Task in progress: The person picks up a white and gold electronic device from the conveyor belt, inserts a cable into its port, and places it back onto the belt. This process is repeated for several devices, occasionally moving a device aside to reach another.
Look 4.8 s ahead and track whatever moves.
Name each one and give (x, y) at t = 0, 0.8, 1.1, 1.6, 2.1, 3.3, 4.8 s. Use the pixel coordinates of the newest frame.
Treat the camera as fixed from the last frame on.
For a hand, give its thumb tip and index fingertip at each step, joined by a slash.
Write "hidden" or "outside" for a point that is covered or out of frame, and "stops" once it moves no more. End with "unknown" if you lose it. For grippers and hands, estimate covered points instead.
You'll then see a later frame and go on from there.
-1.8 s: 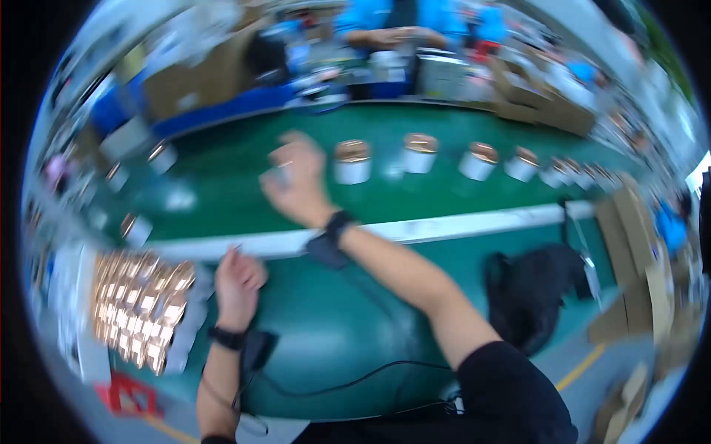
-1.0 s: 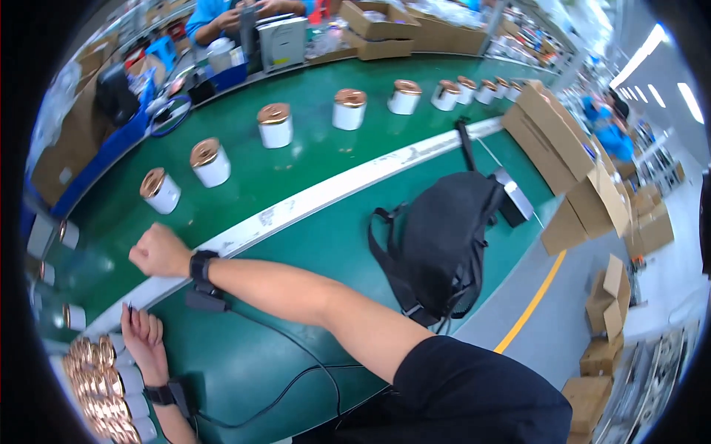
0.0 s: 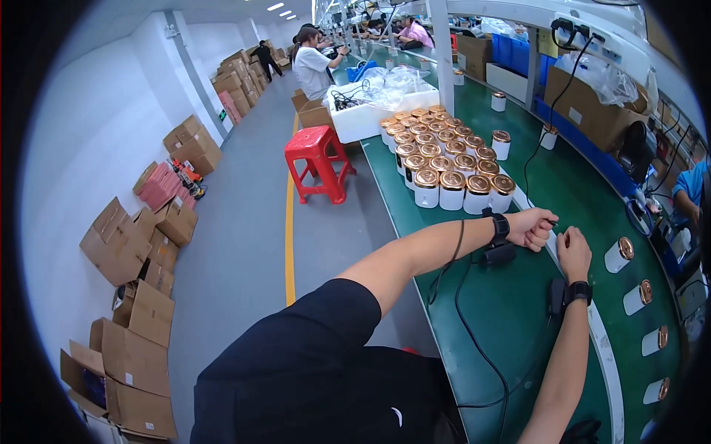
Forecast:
black charging cable: (535, 150) (514, 159) (526, 159) hidden hidden hidden (514, 161)
white and gold device: (501, 144) (501, 144) (501, 144) (501, 144) hidden hidden (557, 178)
left hand: (555, 216)/(536, 221) (553, 215)/(538, 224) (556, 219)/(544, 230) (558, 231)/(554, 243) (549, 233)/(548, 245) (574, 242)/(573, 248) (540, 204)/(538, 215)
right hand: (562, 231)/(569, 239) (565, 249)/(574, 254) (572, 256)/(578, 261) (577, 261)/(587, 267) (601, 291)/(618, 289) (621, 294)/(639, 295) (564, 194)/(558, 194)

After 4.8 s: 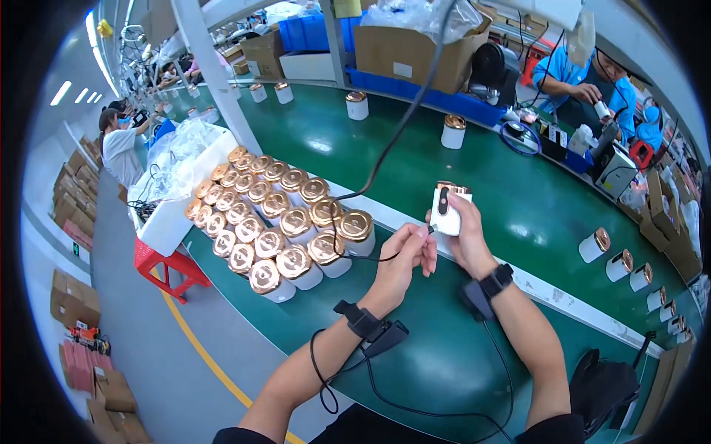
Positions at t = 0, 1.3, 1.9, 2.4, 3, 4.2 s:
black charging cable: (361, 191) (358, 214) (350, 199) (399, 200) (361, 239) (348, 214)
white and gold device: (449, 209) (467, 246) (576, 251) (595, 262) stops
white and gold device: (453, 131) (453, 131) (453, 131) (475, 157) (447, 254) (539, 227)
left hand: (428, 233)/(431, 247) (450, 251)/(440, 275) (442, 256)/(437, 279) (446, 253)/(444, 275) (452, 255)/(438, 281) (447, 254)/(432, 276)
right hand: (452, 195)/(439, 189) (468, 236)/(468, 217) (567, 228)/(583, 228) (483, 147)/(484, 146) (475, 236)/(471, 217) (531, 209)/(547, 206)

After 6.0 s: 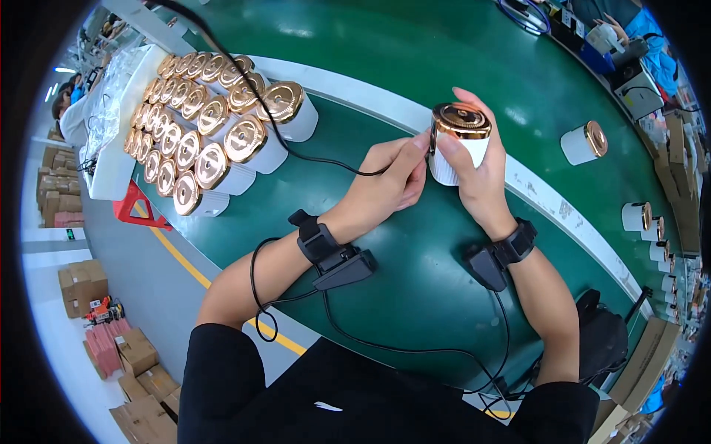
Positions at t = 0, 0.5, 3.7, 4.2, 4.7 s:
black charging cable: (267, 113) (275, 139) (295, 86) stops
white and gold device: (459, 142) (472, 139) (519, 89) (543, 95) (545, 85)
right hand: (443, 136)/(452, 100) (470, 125)/(444, 101) (549, 92)/(557, 95) (572, 99)/(577, 103) (584, 99)/(585, 102)

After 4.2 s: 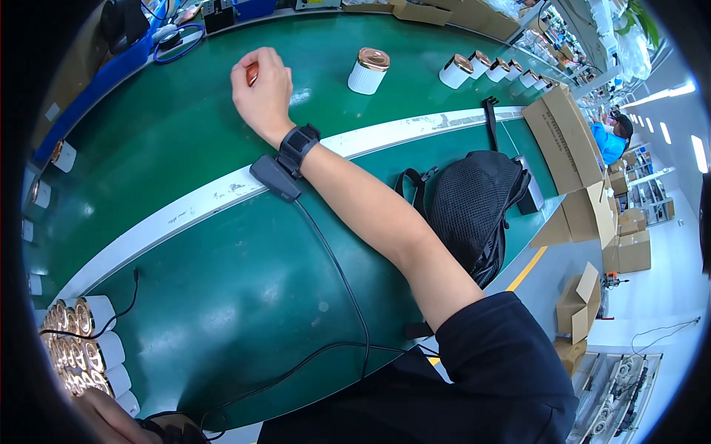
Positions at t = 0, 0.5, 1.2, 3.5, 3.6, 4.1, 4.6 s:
white and gold device: (258, 78) (270, 63) (329, 74) stops
right hand: (237, 71)/(246, 67) (252, 56)/(259, 55) (233, 48)/(254, 36) (217, 112)/(216, 105) (198, 102)/(199, 92) (189, 98)/(181, 107) (225, 65)/(233, 88)

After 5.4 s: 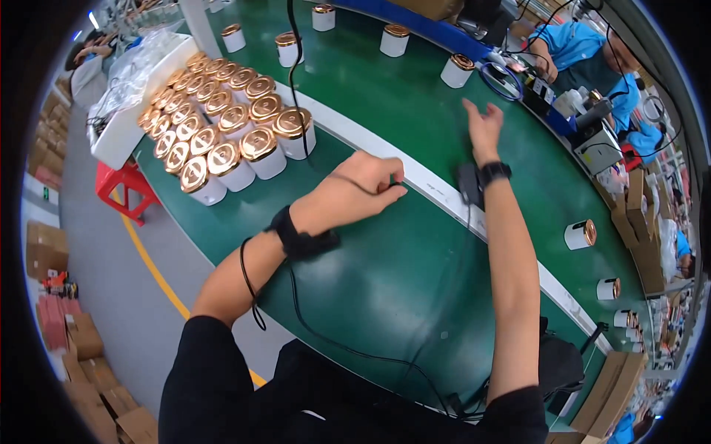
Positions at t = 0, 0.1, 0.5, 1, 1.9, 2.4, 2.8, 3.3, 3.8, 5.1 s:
black charging cable: (294, 94) (291, 108) (307, 70) (324, 126) (341, 117) (372, 102) (350, 108) (317, 117) (308, 127) (361, 111)
white and gold device: (457, 71) (457, 71) (450, 94) (423, 172) (435, 162) (562, 233) stops
white and gold device: (393, 40) (393, 40) (393, 40) (393, 40) (393, 40) (393, 40) (421, 62) (367, 145) (351, 154) (363, 169)
left hand: (404, 194)/(396, 188) (405, 196)/(397, 187) (412, 186)/(409, 195) (411, 172)/(410, 191) (407, 174)/(396, 192) (397, 168)/(388, 185) (401, 167)/(394, 186) (398, 163)/(389, 199) (389, 162)/(377, 195) (405, 170)/(397, 191)
right hand: (468, 99)/(488, 103) (454, 83)/(483, 89) (479, 93)/(461, 89) (454, 159)/(452, 135) (440, 153)/(457, 132) (504, 109)/(531, 109) (437, 73)/(446, 73) (428, 149)/(436, 132) (417, 156)/(424, 136) (418, 167)/(440, 140)

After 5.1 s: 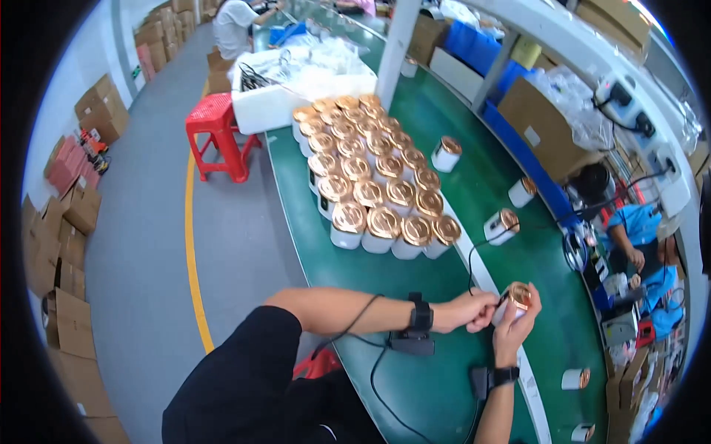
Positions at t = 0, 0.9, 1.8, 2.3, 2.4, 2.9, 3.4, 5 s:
black charging cable: (489, 241) (484, 215) (458, 223) (453, 235) (456, 235) (451, 237) (464, 226) (452, 239)
white and gold device: (512, 304) (569, 332) stops
white and gold device: (501, 226) (501, 226) (503, 309) (499, 312) (499, 311) (494, 311) (555, 345) (564, 348)
white and gold device: (522, 191) (522, 191) (522, 191) (522, 191) (522, 191) (522, 191) (522, 191) (503, 296)
left hand: (496, 299)/(484, 312) (489, 278)/(477, 292) (493, 289)/(469, 304) (492, 301)/(465, 315) (492, 302)/(466, 316) (491, 298)/(467, 315) (488, 287)/(470, 300) (487, 289)/(464, 310)
right hand: (506, 301)/(527, 287) (567, 326)/(578, 332) (510, 294)/(517, 280) (504, 293)/(508, 287) (504, 292)/(507, 287) (502, 290)/(504, 288) (564, 329)/(573, 336) (498, 284)/(509, 275)

